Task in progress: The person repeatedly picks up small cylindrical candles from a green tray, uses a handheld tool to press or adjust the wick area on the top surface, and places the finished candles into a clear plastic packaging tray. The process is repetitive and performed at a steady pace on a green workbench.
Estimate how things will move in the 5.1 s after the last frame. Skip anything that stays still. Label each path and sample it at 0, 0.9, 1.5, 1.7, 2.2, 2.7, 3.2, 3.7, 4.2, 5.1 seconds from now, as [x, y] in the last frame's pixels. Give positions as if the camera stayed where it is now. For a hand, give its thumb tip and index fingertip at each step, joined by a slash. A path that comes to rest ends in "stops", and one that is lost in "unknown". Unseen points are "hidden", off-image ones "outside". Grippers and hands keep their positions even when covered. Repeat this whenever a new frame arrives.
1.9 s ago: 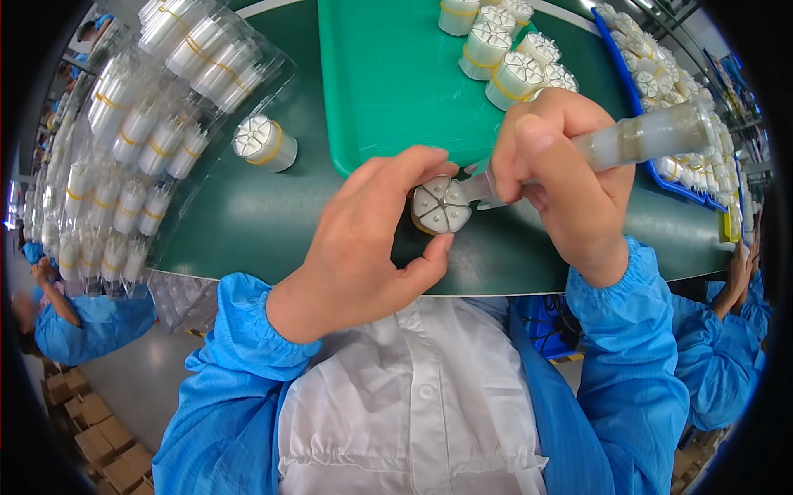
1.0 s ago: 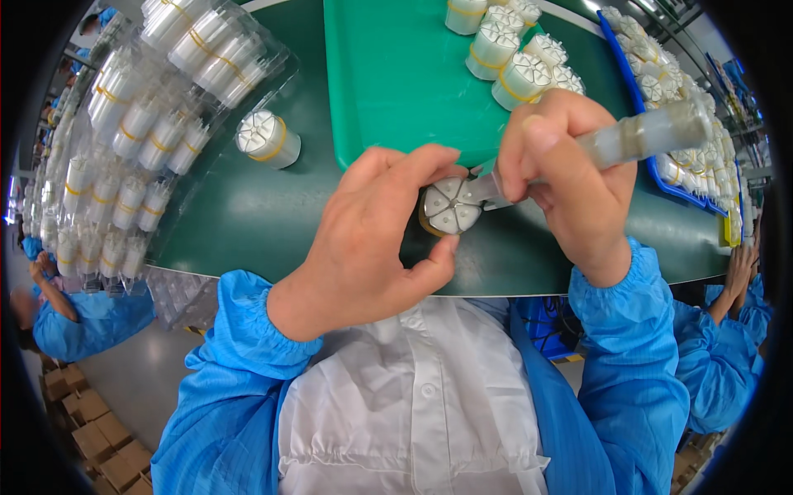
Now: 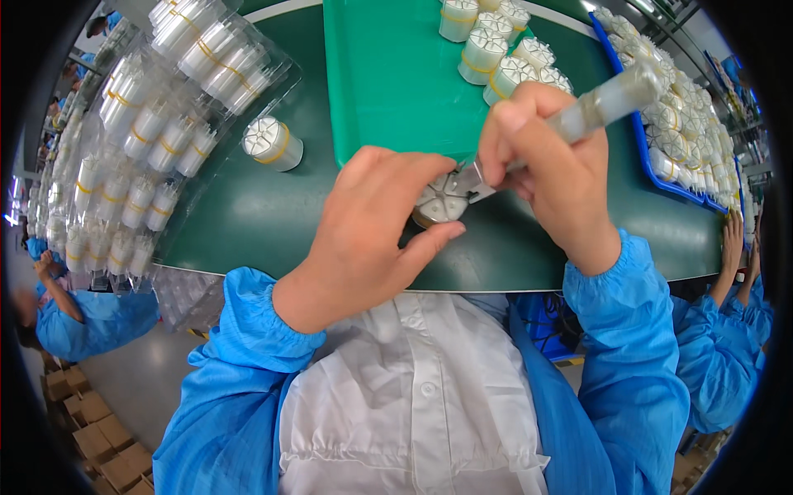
handheld syringe-like tool with metal tip: [564, 126] [551, 161] [540, 168] [542, 174] [528, 175] [519, 200] [442, 207] [434, 185] [563, 147] [561, 176]
rubber-banded white candle bundle: [273, 144] [251, 144] hidden hidden hidden hidden hidden hidden hidden hidden
rubber-banded white candle bundle: [482, 56] [482, 56] [482, 56] [482, 56] [482, 56] [482, 56] [484, 53] [421, 45] [417, 211] [419, 223]
left hand: [436, 227]/[445, 154] [275, 154]/[247, 113] [123, 35]/[109, 39] [146, 21]/[130, 34] [148, 26]/[144, 33] [117, 40]/[119, 33] [460, 67]/[490, 27] [435, 63]/[419, 8] [434, 245]/[423, 179] [425, 248]/[421, 178]
right hand: [500, 110]/[518, 159] [490, 142]/[506, 174] [482, 156]/[501, 182] [484, 160]/[505, 186] [465, 166]/[490, 188] [449, 190]/[478, 206] [413, 206]/[448, 208] [414, 200]/[434, 191] [492, 124]/[511, 166] [474, 164]/[492, 198]

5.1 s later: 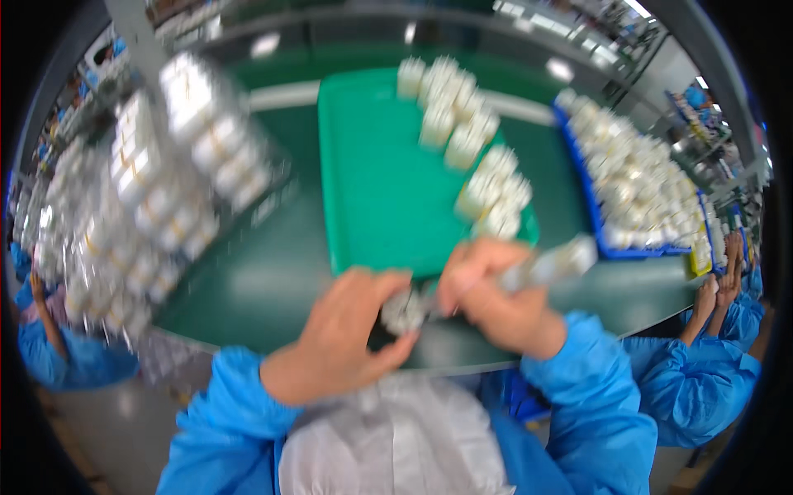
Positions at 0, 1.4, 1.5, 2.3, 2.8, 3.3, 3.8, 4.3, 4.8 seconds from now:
handheld syringe-like tool with metal tip: [514, 277] [516, 278] [511, 279] [522, 260] [512, 265] [515, 260] [523, 252] [577, 226] [608, 201]
rubber-banded white candle bundle: [403, 312] [414, 308] [410, 308] [410, 302] [414, 302] [421, 303] [427, 300] [294, 249] [274, 246]
left hand: [408, 331]/[405, 279] [429, 332]/[422, 278] [424, 331]/[419, 277] [407, 322]/[406, 260] [415, 326]/[422, 266] [419, 324]/[432, 265] [420, 321]/[431, 257] [313, 265]/[286, 218] [488, 239]/[487, 197]
right hand: [449, 275]/[462, 296] [448, 274]/[468, 296] [443, 275]/[463, 297] [475, 240]/[490, 275] [453, 261]/[472, 290] [458, 254]/[476, 284] [469, 248]/[486, 277] [576, 184]/[560, 216] [608, 165]/[593, 189]

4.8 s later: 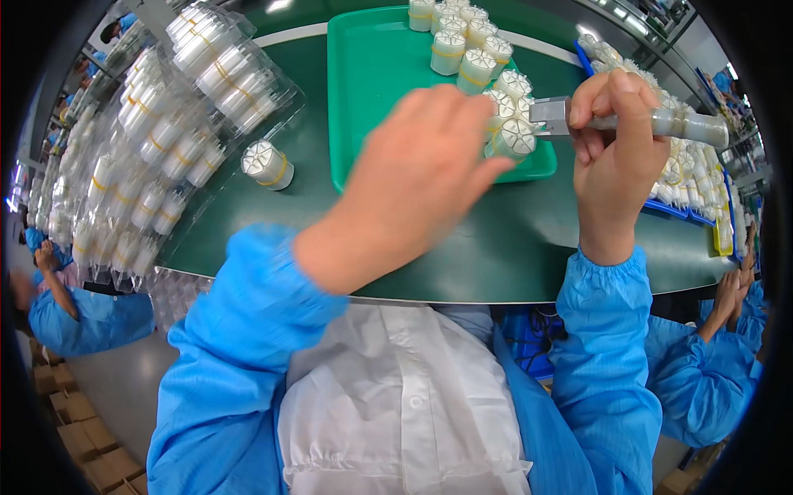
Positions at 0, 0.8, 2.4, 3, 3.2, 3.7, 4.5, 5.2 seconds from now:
handheld syringe-like tool with metal tip: [626, 120] [526, 188] [521, 181] [519, 176] [517, 178] [520, 187] [515, 184] [511, 195]
rubber-banded white candle bundle: [512, 140] [398, 233] [409, 228] [412, 224] [413, 223] [417, 228] hidden hidden
left hand: [494, 164]/[488, 113] [402, 255]/[394, 206] [415, 255]/[419, 187] [412, 251]/[416, 180] [407, 246]/[412, 177] [426, 260]/[423, 182] [280, 180]/[255, 137] [103, 122]/[89, 126]
right hand: [621, 77]/[608, 106] [471, 163]/[486, 202] [460, 165]/[480, 208] [457, 165]/[475, 201] [457, 165]/[476, 204] [457, 171]/[477, 206] [471, 167]/[485, 197] [464, 177]/[477, 207]

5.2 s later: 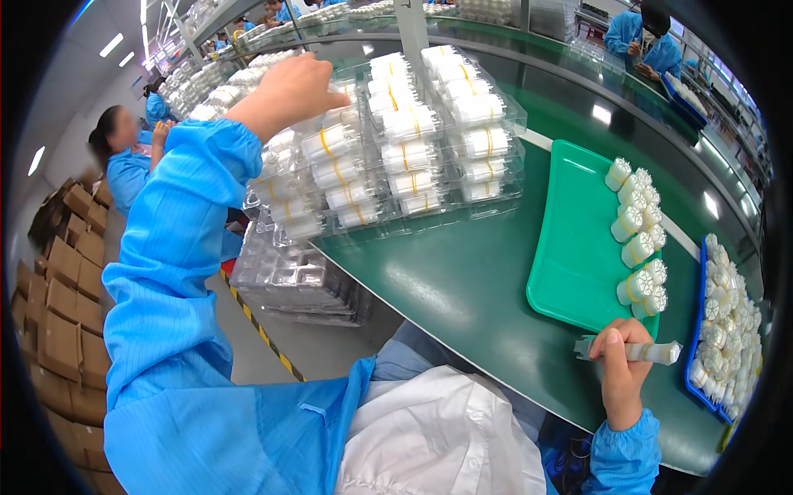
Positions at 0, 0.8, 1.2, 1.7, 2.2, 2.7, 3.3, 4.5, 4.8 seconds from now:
handheld syringe-like tool with metal tip: [629, 351] [595, 364] [661, 353] [644, 348] [650, 355] [646, 352] [654, 347] [642, 360] [598, 379]
rubber-banded white candle bundle: [634, 287] [638, 285] [611, 273] [554, 352] [557, 350] [557, 351] [564, 349] [503, 267] [504, 252]
left hand: [338, 85]/[318, 75] [634, 296]/[648, 264] [604, 299]/[624, 261] [548, 374]/[569, 336] [546, 366]/[573, 329] [545, 366]/[573, 321] [546, 365]/[578, 321] [494, 288]/[505, 247] [499, 249]/[509, 211]
right hand: [610, 328]/[605, 350] [569, 343]/[580, 361] [630, 330]/[626, 349] [625, 325]/[618, 352] [629, 333]/[622, 357] [625, 328]/[619, 355] [632, 326]/[625, 353] [612, 339]/[612, 359] [563, 358]/[576, 372]

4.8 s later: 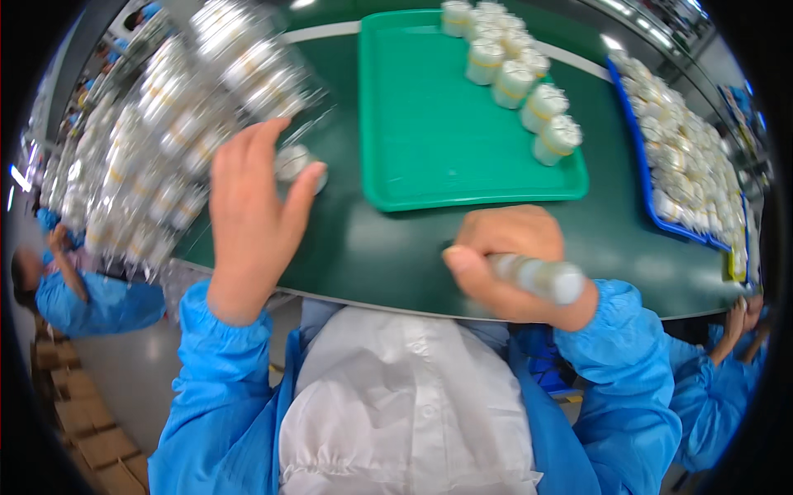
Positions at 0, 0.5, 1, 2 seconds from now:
handheld syringe-like tool with metal tip: [514, 270] [454, 299] [606, 220] [556, 223]
rubber-banded white candle bundle: [558, 139] [566, 136] [437, 248] [445, 251]
left hand: [310, 164]/[292, 119] [564, 153]/[559, 112] [443, 267]/[443, 209] [435, 272]/[449, 209]
right hand: [444, 261]/[478, 271] [422, 288]/[454, 280] [571, 195]/[561, 226] [493, 206]/[512, 240]

